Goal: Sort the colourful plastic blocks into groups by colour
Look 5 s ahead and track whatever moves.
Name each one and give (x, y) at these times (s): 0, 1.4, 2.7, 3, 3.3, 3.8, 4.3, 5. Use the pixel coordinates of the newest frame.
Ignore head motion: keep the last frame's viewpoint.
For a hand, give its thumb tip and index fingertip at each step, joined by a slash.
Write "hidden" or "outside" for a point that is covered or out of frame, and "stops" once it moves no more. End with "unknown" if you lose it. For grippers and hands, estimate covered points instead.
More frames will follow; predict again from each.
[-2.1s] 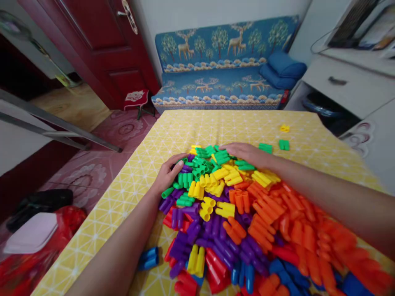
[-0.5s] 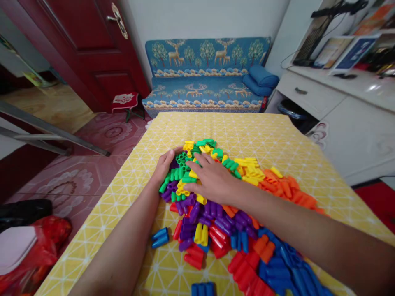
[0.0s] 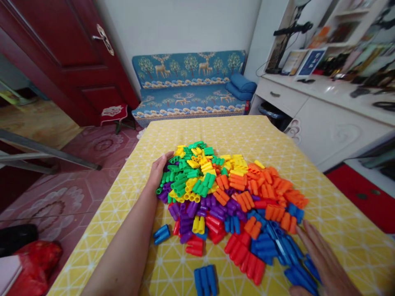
pile of colourful plastic blocks: (227, 206) (215, 195) (193, 207) (194, 207) (195, 200) (192, 181) (196, 186) (194, 193)
left hand: (165, 155)/(174, 153) (153, 167)/(159, 161) (144, 216)/(149, 180) unknown
right hand: (289, 269)/(300, 228) (290, 174)/(283, 169) (228, 233)/(229, 187) (232, 289)/(230, 246) (207, 275)/(209, 228) (194, 206)/(196, 176) (238, 141)/(236, 138) (219, 154)/(210, 152)

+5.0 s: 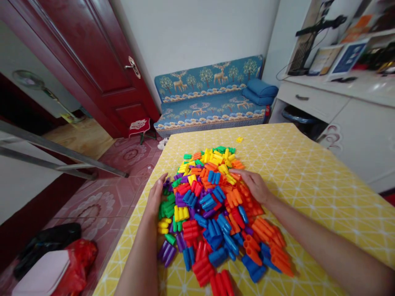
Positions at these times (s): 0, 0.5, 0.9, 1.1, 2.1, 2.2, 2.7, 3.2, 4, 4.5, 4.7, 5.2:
pile of colourful plastic blocks: (216, 214) (215, 211) (217, 213) (217, 213) (212, 221) (211, 221) (204, 225) (201, 231) (201, 231) (197, 222) (192, 221) (187, 219)
right hand: (242, 172)/(231, 169) (242, 138)/(253, 133) (228, 140)/(227, 140) (220, 146)/(214, 147) (259, 237)/(256, 205) (270, 239)/(272, 208) (217, 207)/(222, 184) (202, 194)/(205, 177) (234, 191)/(227, 179) outside/(214, 247) (202, 273)/(194, 238) (201, 278)/(191, 233)

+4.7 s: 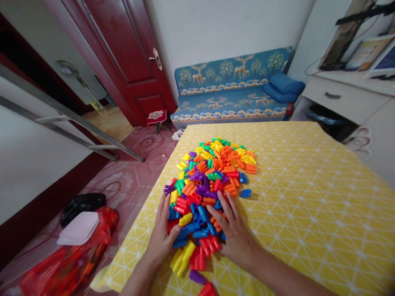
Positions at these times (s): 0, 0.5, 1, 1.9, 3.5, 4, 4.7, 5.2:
pile of colourful plastic blocks: (207, 196) (202, 193) (201, 193) (198, 202) (203, 204) (218, 201) (236, 201) (232, 201)
left hand: (180, 224)/(169, 196) (164, 187)/(171, 184) (171, 173)/(171, 165) (172, 168)/(172, 161) unknown
right hand: (212, 236)/(209, 207) (212, 237)/(206, 203) (248, 153)/(253, 147) (211, 172)/(206, 163) (223, 167)/(228, 157) (230, 165)/(232, 154) (253, 156)/(246, 150) (268, 158)/(255, 158)

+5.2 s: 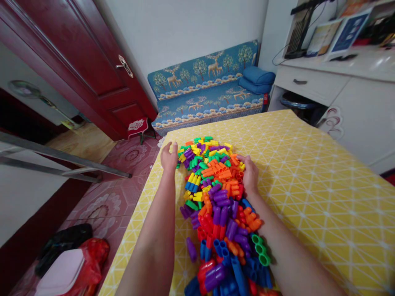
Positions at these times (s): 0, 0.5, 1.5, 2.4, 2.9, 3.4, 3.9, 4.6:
pile of colourful plastic blocks: (221, 210) (220, 208) (218, 205) (223, 223) (224, 223) (223, 197) (219, 201) (219, 194)
left hand: (177, 145)/(174, 144) (192, 151)/(192, 150) (200, 140)/(199, 142) (179, 293)/(170, 228) outside (235, 217)/(234, 194) (206, 185)/(199, 157) (220, 198)/(217, 176)
right hand: (249, 158)/(237, 158) (239, 158)/(232, 156) (241, 158)/(232, 157) (245, 159)/(236, 159) (246, 159)/(236, 159) stops

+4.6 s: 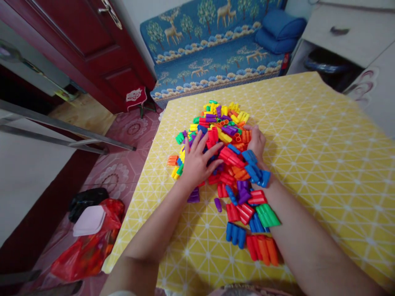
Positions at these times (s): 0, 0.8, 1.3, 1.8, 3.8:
pile of colourful plastic blocks: (222, 163) (212, 165) (211, 166) (208, 156) (213, 165)
left hand: (224, 165)/(221, 144) (175, 147)/(181, 144) (175, 147)/(182, 145) (175, 147)/(182, 146) (201, 116)/(201, 101)
right hand: (258, 126)/(244, 127) (232, 144)/(229, 125) (234, 235)/(231, 204) (200, 153)/(201, 133) (210, 105)/(206, 99)

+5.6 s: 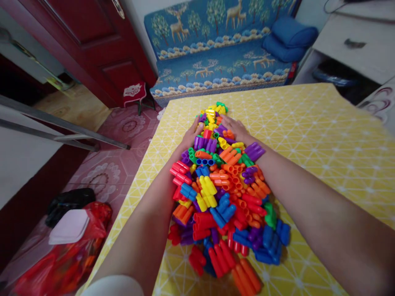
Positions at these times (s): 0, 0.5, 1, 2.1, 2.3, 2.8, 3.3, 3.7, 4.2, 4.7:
pile of colourful plastic blocks: (221, 189) (220, 190) (219, 196) (215, 193) (215, 192) (213, 196) (204, 198) (199, 200) (202, 198) (206, 198)
left hand: (201, 123)/(198, 115) (181, 146)/(190, 141) (175, 180)/(184, 165) (171, 156)/(179, 149) (173, 156)/(181, 148) (174, 159)/(181, 150) (172, 161)/(182, 152) (170, 161)/(180, 151) (165, 158)/(173, 149) (241, 150)/(243, 132)
right hand: (222, 121)/(219, 116) (261, 129)/(246, 126) (256, 189)/(257, 163) (249, 123)/(253, 120) (231, 123)/(234, 120) (266, 195)/(263, 163) (216, 259)/(223, 203) (223, 220)/(230, 183) (245, 172)/(237, 158) (276, 164)/(264, 152)

